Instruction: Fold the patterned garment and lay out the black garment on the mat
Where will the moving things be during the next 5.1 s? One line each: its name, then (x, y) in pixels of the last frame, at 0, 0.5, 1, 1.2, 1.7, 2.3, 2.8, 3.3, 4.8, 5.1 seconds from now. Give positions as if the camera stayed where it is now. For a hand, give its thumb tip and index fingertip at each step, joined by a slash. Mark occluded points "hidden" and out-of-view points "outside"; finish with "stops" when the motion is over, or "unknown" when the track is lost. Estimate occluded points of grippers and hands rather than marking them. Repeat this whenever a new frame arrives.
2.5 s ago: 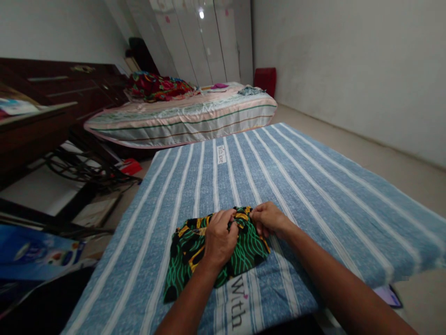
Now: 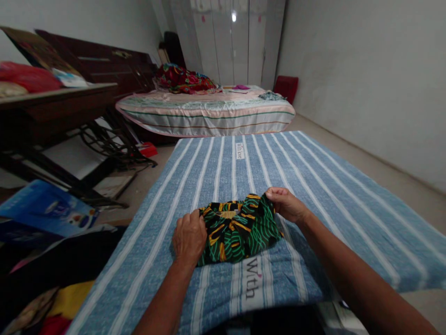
green, yellow and black patterned garment: (233, 231) (233, 229) (233, 228) (236, 229) (241, 228) (240, 229) (238, 230) (243, 230) (238, 230) (238, 231)
left hand: (201, 217)/(199, 214) (200, 218)/(199, 213) (206, 205)/(204, 202) (247, 197)/(249, 192) (259, 200)/(265, 196) (261, 199)/(266, 194) (260, 201)/(265, 202) (268, 205)/(264, 201) (236, 215)/(239, 211) (226, 213)/(232, 207)
right hand: (266, 195)/(270, 201) (264, 194)/(269, 200) (266, 195)/(267, 197) (266, 196)/(266, 197) (264, 196)/(265, 199) (264, 203)/(264, 208) (264, 217)/(269, 223) (269, 223)/(262, 217) (272, 216)/(273, 219) (276, 214)/(274, 218)

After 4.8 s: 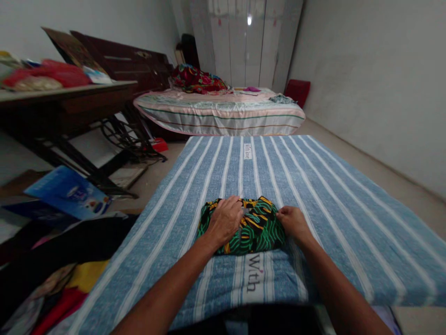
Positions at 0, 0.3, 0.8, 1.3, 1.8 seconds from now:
left hand: (242, 211)/(244, 208) (232, 208)/(238, 203) (209, 210)/(214, 206) (201, 216)/(200, 217) (206, 211)/(203, 216)
right hand: (276, 215)/(276, 219) (281, 214)/(278, 218) (273, 225)/(270, 221) (280, 220)/(280, 216) (275, 219)/(277, 219)

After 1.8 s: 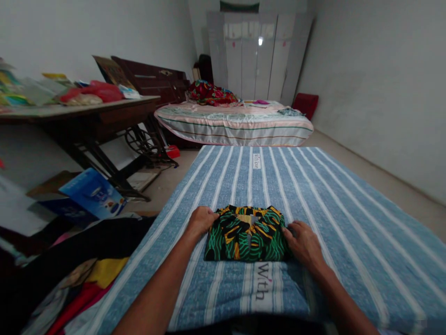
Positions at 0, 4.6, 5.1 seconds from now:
green, yellow and black patterned garment: (247, 234) (247, 211) (301, 158)
right hand: (285, 228)/(286, 229) (273, 214)/(272, 206) (320, 154)/(318, 148)

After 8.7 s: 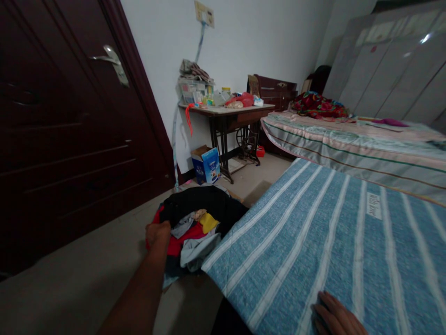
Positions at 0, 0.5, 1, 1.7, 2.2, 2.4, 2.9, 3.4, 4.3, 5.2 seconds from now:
black buttoned garment: hidden hidden (212, 192) (375, 267) (314, 251) (309, 246) (350, 203) (365, 275) (351, 270) (347, 261)

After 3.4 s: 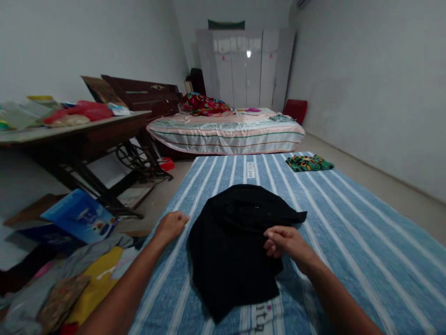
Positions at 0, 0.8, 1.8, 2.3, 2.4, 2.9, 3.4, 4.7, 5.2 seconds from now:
black buttoned garment: (237, 242) (239, 240) (229, 239) (225, 241) (223, 241) (227, 238) (224, 238) (221, 237) (219, 238)
right hand: (266, 231)/(264, 236) (282, 217)/(283, 215) (296, 193)/(292, 186) (278, 184)/(280, 175) (275, 195)/(275, 187) (250, 232)/(246, 229) (243, 261)/(239, 248) (222, 312)/(214, 304) (210, 310)/(214, 305)

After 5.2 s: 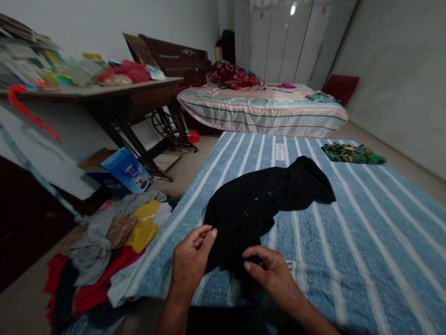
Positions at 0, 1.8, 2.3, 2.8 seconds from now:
right hand: (241, 264)/(242, 261) (285, 186)/(281, 188) (268, 201)/(266, 197) (262, 207)/(261, 204)

